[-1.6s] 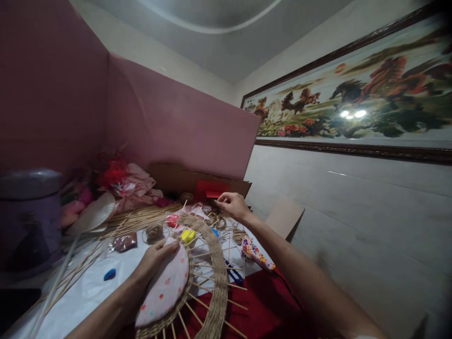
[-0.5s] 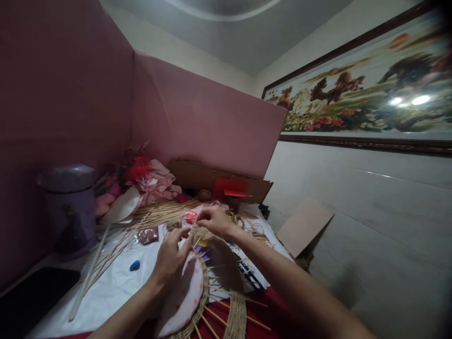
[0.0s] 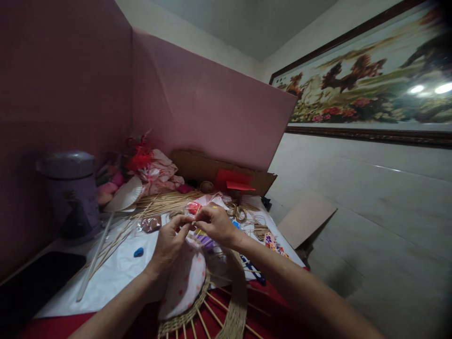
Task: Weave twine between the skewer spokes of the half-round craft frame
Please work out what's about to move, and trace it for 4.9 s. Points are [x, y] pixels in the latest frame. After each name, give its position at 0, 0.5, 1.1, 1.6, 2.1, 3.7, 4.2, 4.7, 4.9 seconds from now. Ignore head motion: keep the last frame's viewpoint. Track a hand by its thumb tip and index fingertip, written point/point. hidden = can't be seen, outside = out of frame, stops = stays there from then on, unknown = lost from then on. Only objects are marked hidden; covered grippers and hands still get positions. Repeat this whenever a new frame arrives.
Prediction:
length of jute twine: [194, 221] [195, 220] [196, 222] [197, 223] [197, 225] [203, 207] stops
left hand: [193, 223]/[195, 221] [193, 222]/[195, 224] [198, 225]/[197, 227] [200, 226]/[195, 230] [201, 228]/[195, 232] [204, 216]/[201, 219] [204, 217]/[203, 218] [203, 217]/[201, 210] [202, 218]/[200, 212]
right hand: [199, 223]/[195, 224] [198, 219]/[197, 230] [197, 225]/[199, 228] [198, 226]/[200, 227] [199, 228]/[199, 230] [206, 203]/[204, 205] [205, 206]/[203, 205] [206, 213]/[197, 208] [208, 215]/[201, 212]

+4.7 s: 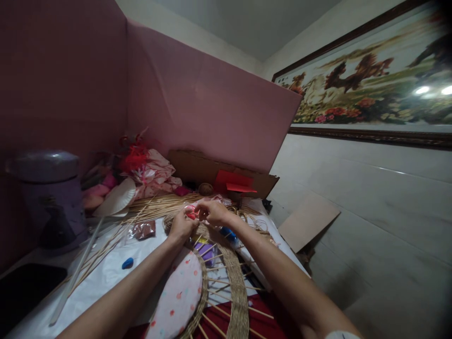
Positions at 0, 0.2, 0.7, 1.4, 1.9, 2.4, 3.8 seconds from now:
length of jute twine: [197, 213] [199, 215] [197, 218] [201, 216] [203, 216] [202, 216] [211, 213]
right hand: [204, 218]/[194, 213] [206, 220]/[198, 217] [206, 221]/[199, 221] [208, 220]/[201, 220] [209, 219]/[204, 219] [208, 219]/[202, 218] [212, 216]/[213, 216]

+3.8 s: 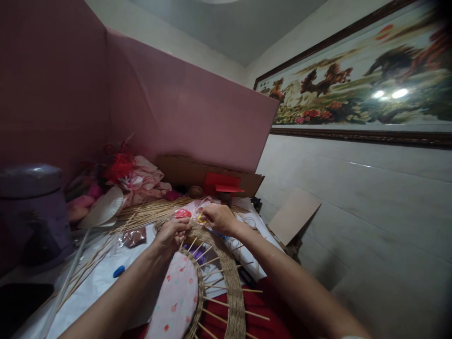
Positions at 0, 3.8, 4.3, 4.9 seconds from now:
half-round woven craft frame with skewer spokes: [198, 294] [202, 296] [218, 302] [210, 256]
length of jute twine: [201, 215] [215, 222] [228, 225] [293, 188]
right hand: [202, 218]/[203, 218] [219, 226]/[216, 227] [233, 227]/[230, 228] [299, 191]/[287, 186]

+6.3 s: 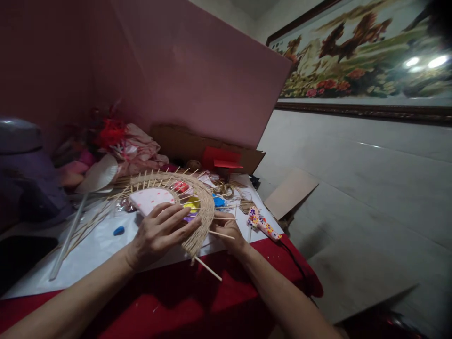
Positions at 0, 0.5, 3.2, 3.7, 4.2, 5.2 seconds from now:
half-round woven craft frame with skewer spokes: [173, 205] [175, 206] [117, 169] [144, 166] [129, 163] [124, 164]
length of jute twine: [216, 224] [215, 225] [311, 245] [271, 253] [267, 215] [258, 128]
left hand: [180, 227]/[200, 222] [170, 240]/[184, 222] [114, 230]/[110, 210] [155, 201]/[154, 191] [147, 201]/[148, 195] [149, 202]/[147, 195]
right hand: [206, 224]/[199, 219] [208, 223]/[202, 228] [406, 195]/[408, 185] [307, 229]/[298, 224] unknown

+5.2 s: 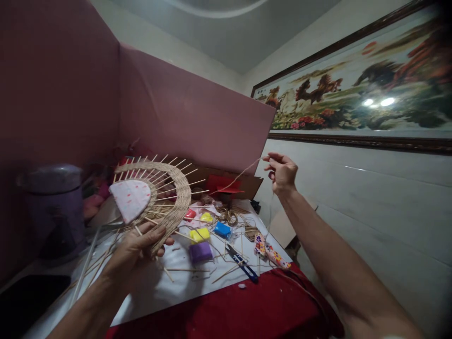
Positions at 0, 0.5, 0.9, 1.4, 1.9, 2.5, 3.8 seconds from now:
half-round woven craft frame with skewer spokes: [152, 198] [150, 199] [151, 199] [149, 197] [159, 206] [169, 209] [184, 238]
length of jute twine: [258, 162] [313, 242] [214, 223] [202, 193] [208, 241] [219, 232] [228, 239]
left hand: [172, 231]/[168, 225] [171, 232]/[168, 226] [171, 231]/[170, 225] [171, 229]/[169, 223] [179, 237]/[178, 231] [186, 244]/[185, 240] [211, 273]/[207, 266]
right hand: [270, 161]/[268, 155] [296, 217]/[284, 220] [207, 206]/[203, 199] [199, 192]/[196, 186] [203, 237]/[203, 241] [220, 234]/[216, 234] [226, 234]/[228, 236]

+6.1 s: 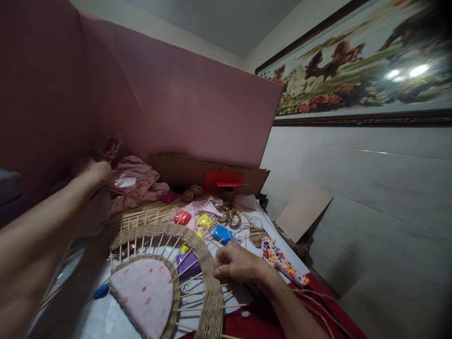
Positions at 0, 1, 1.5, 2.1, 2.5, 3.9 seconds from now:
half-round woven craft frame with skewer spokes: [169, 282] [170, 283] [173, 284] [172, 273] [171, 252] hidden
length of jute twine: [218, 268] [219, 268] [220, 265] [223, 261] [240, 248] [247, 249]
left hand: [126, 166]/[112, 164] [184, 277]/[190, 279] [115, 319]/[115, 297] [158, 271]/[160, 255] [153, 255]/[157, 233] unknown
right hand: [220, 275]/[219, 275] [216, 270]/[221, 269] [219, 268]/[221, 268] [218, 267]/[224, 266] [239, 245]/[239, 248] [253, 253]/[248, 253]

